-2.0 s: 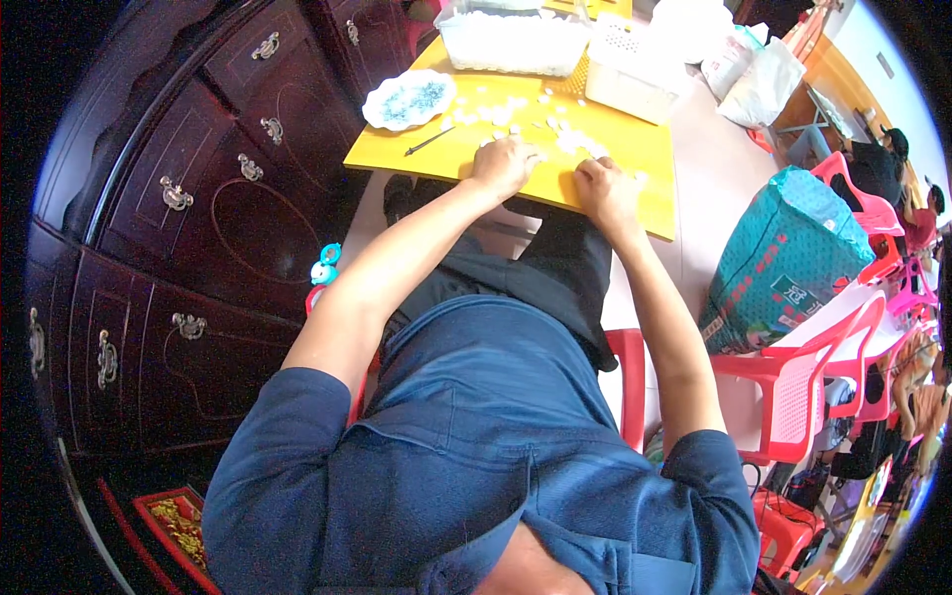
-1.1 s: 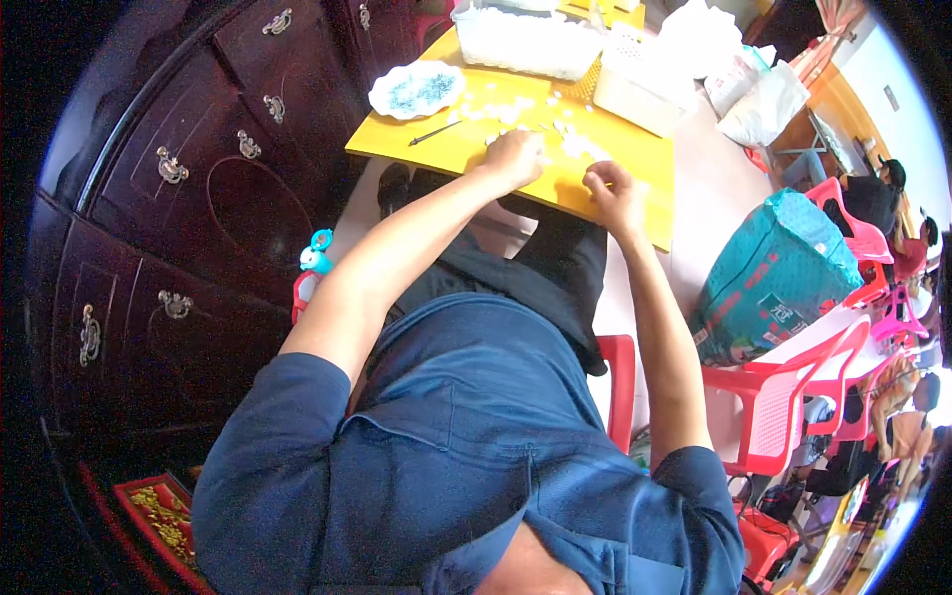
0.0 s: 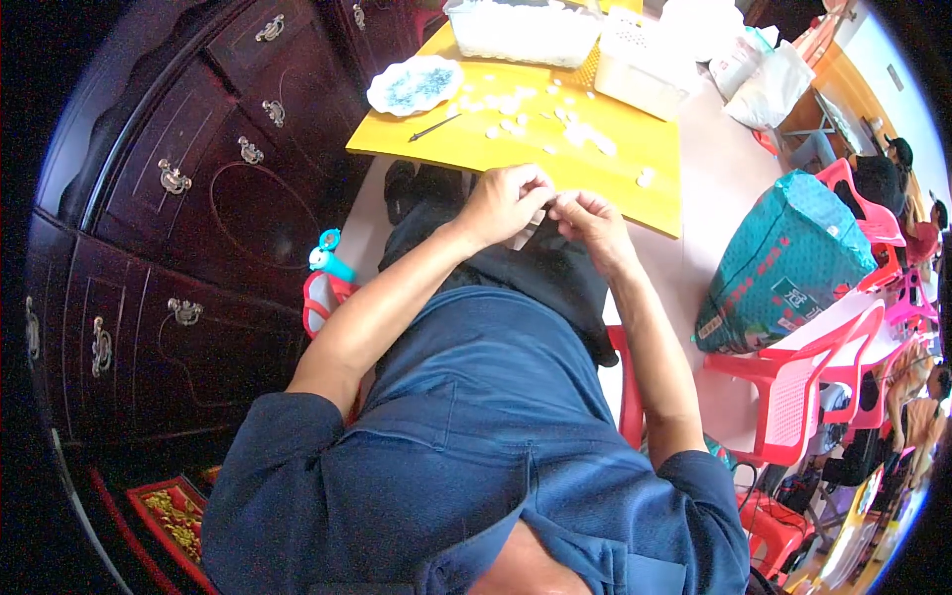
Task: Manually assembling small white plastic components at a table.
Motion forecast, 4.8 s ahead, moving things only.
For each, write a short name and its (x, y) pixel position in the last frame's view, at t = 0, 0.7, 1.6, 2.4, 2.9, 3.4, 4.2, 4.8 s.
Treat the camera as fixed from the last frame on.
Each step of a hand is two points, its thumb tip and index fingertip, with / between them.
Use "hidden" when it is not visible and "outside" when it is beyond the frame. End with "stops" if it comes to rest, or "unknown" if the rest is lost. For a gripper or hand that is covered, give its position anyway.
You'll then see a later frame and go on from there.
small round white plastic housing: (552, 204) (559, 199) (559, 200) (601, 187) (618, 183) (608, 183) (577, 185) (545, 201)
small white plastic cap: hidden hidden hidden hidden hidden (586, 207) (551, 196) (533, 186)
left hand: (547, 191)/(545, 193) (549, 189)/(548, 194) (551, 189)/(548, 192) (589, 158)/(600, 142) (587, 166)/(590, 160) (586, 209)/(584, 205) (555, 198)/(557, 191) (529, 191)/(537, 179)
right hand: (561, 200)/(553, 204) (562, 198)/(563, 183) (560, 199)/(569, 188) (604, 184)/(603, 182) (622, 181)/(621, 179) (614, 181)/(614, 179) (583, 183)/(582, 178) (549, 200)/(545, 193)

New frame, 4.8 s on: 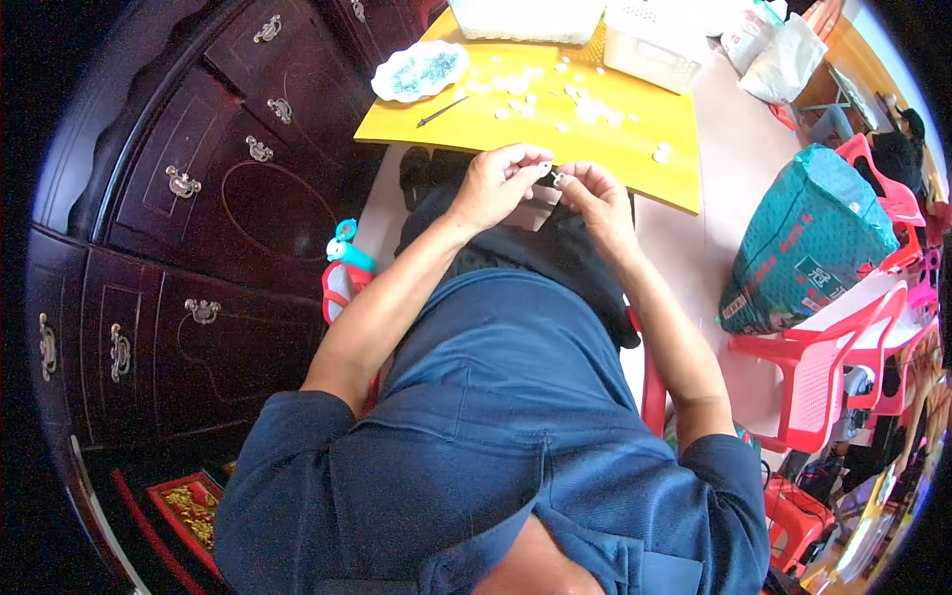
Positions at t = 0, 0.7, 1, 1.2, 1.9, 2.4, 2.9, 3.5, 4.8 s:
small round white plastic housing: (559, 180) (561, 182) (560, 183) (558, 183) (556, 181) (554, 181) (561, 178) (622, 157) (651, 162)
small white plastic cap: (546, 165) (549, 172) (549, 174) (551, 176) (552, 178) (552, 180) (560, 176) (623, 155) (651, 162)
left hand: (542, 170)/(550, 158) (546, 173)/(554, 161) (547, 175)/(554, 163) (548, 176)/(555, 168) (552, 187)/(558, 172) (557, 190)/(560, 170) (561, 182)/(563, 170) (589, 155)/(591, 122) (539, 127)/(541, 104)
right hand: (563, 179)/(559, 172) (564, 179)/(559, 176) (563, 182)/(558, 178) (562, 183)/(557, 179) (559, 184)/(554, 187) (566, 179)/(558, 180) (572, 175)/(562, 175) (633, 156)/(621, 156) (659, 157)/(663, 160)

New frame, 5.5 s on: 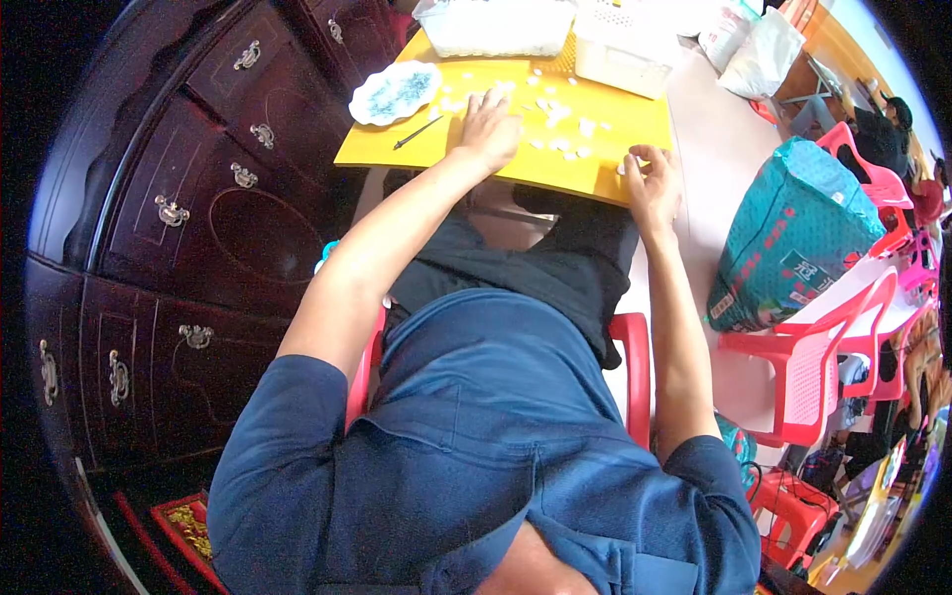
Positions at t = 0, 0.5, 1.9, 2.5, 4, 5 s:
small round white plastic housing: hidden hidden hidden (566, 155) (533, 180) (531, 185)
left hand: (517, 127)/(517, 121) (523, 121)/(519, 120) (507, 173)/(502, 177) (513, 166)/(513, 169) (522, 178)/(520, 171) (525, 182)/(522, 178)
right hand: (629, 158)/(634, 153) (572, 140)/(574, 132) (565, 129)/(568, 127) (569, 148)/(571, 144) (537, 181)/(540, 173) (533, 186)/(533, 183)

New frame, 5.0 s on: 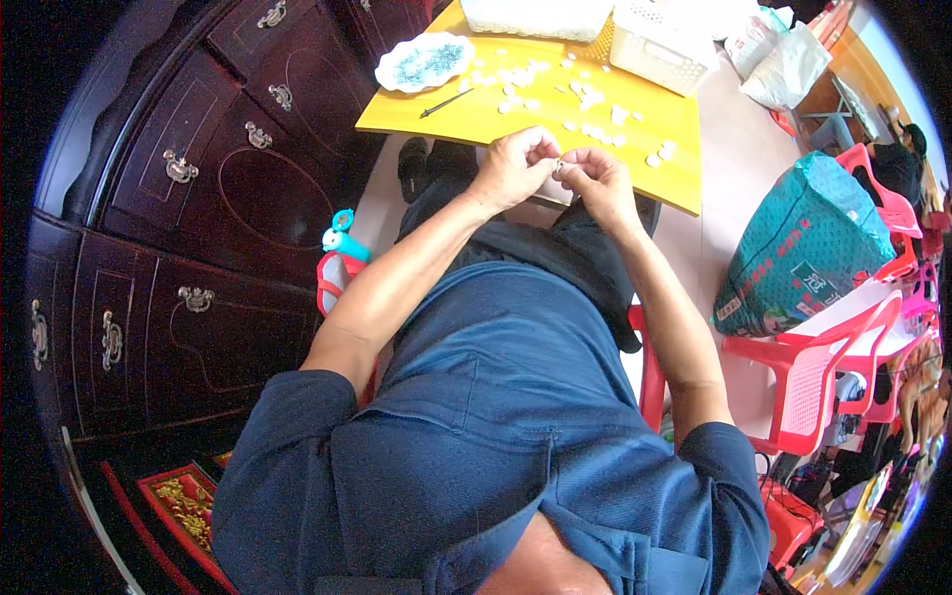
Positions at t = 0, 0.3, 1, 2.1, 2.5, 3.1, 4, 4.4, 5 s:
small round white plastic housing: (561, 167) (566, 163) (634, 144) (579, 161) (569, 165) (564, 167) stops
small white plastic cap: hidden hidden hidden (543, 138) (545, 146) (556, 151) (558, 156) stops
left hand: (556, 162)/(554, 158) (559, 154)/(562, 144) (599, 137)/(597, 128) (545, 144)/(551, 139) (548, 149)/(550, 140) (555, 153)/(558, 146) (554, 157)/(559, 150) (555, 161)/(560, 153) (560, 176)/(564, 149)
right hand: (563, 168)/(563, 164) (572, 161)/(571, 158) (647, 141)/(647, 139) (589, 155)/(588, 155) (578, 160)/(576, 157) (574, 161)/(571, 159) (571, 164)/(569, 160) (565, 167)/(562, 163) (562, 164)/(557, 169)

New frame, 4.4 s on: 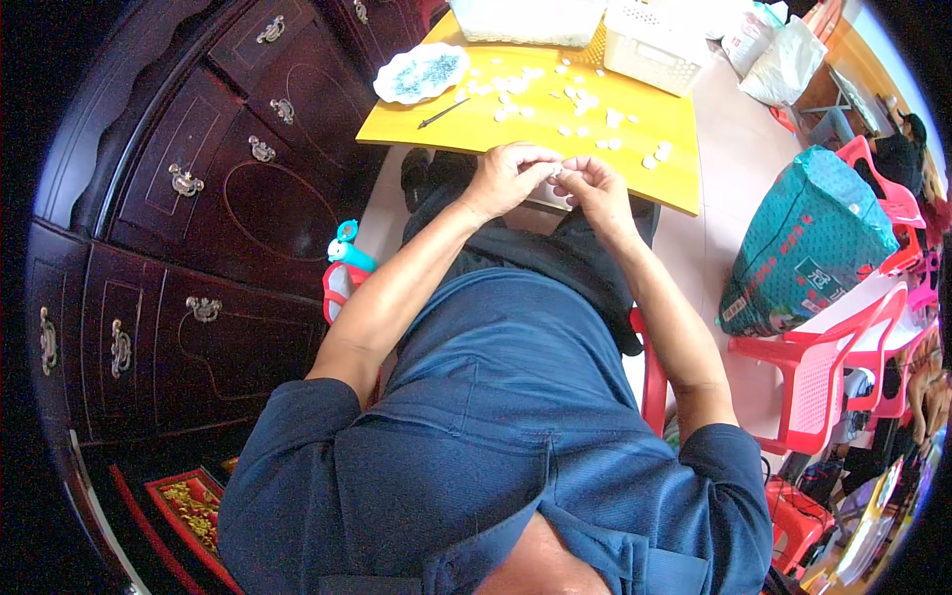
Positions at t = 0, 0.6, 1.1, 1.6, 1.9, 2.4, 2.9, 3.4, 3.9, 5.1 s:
small round white plastic housing: (559, 173) (553, 169) (552, 172) (552, 170) (552, 168) (668, 159) (668, 165) (665, 164) hidden (663, 164)
small white plastic cap: (556, 167) (553, 168) (552, 172) (552, 170) (552, 168) (668, 159) (668, 165) (665, 164) hidden (663, 164)
left hand: (551, 167)/(555, 159) (556, 182)/(559, 154) (552, 180)/(555, 163) (553, 173)/(554, 165) (554, 171)/(556, 161) (549, 120)/(553, 105) (560, 113)/(567, 108) (541, 161)/(543, 150) (539, 166)/(538, 161) (550, 169)/(551, 169)
right hand: (561, 172)/(559, 168) (558, 169)/(553, 174) (564, 170)/(553, 171) (562, 170)/(552, 168) (563, 166)/(553, 169) (670, 154)/(667, 164) (673, 158)/(674, 165) (673, 159)/(679, 164) (635, 163)/(639, 173) (566, 171)/(563, 176)

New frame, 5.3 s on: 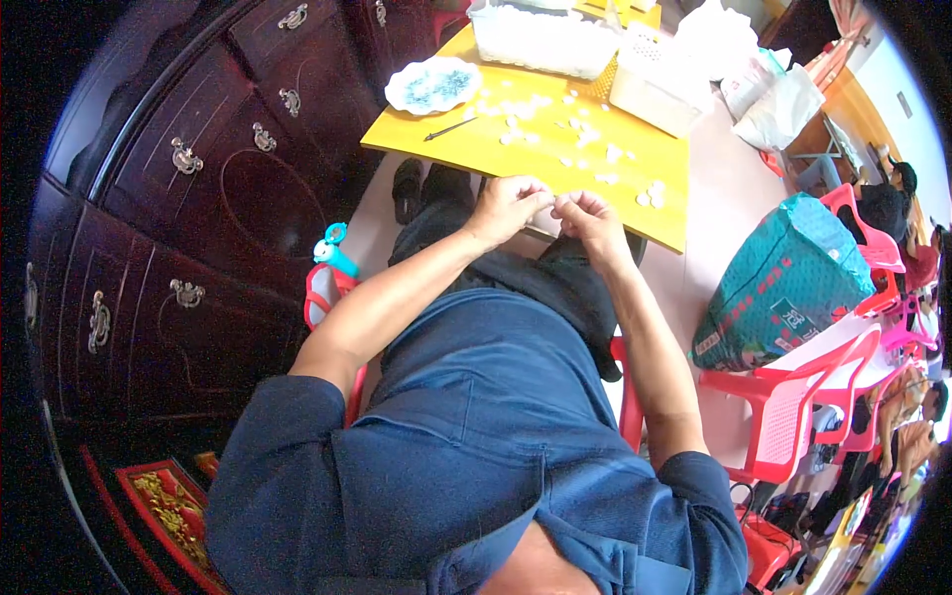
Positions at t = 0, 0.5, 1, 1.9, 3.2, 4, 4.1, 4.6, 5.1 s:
small round white plastic housing: hidden hidden hidden (569, 210) (562, 215) (618, 197) (630, 195) (626, 198) (575, 212)
left hand: (548, 196)/(548, 201) (548, 202)/(547, 207) (543, 204)/(542, 207) (549, 196)/(549, 200) (549, 208)/(551, 209) (599, 180)/(598, 172) (611, 180)/(607, 174) (614, 177)/(608, 172) (548, 197)/(549, 192)
right hand: (560, 200)/(557, 205) (599, 149)/(600, 150) (597, 153)/(597, 154) (574, 204)/(572, 201) (563, 216)/(571, 212) (622, 197)/(628, 189) (634, 195)/(639, 189) (632, 196)/(638, 191) (581, 210)/(580, 204)

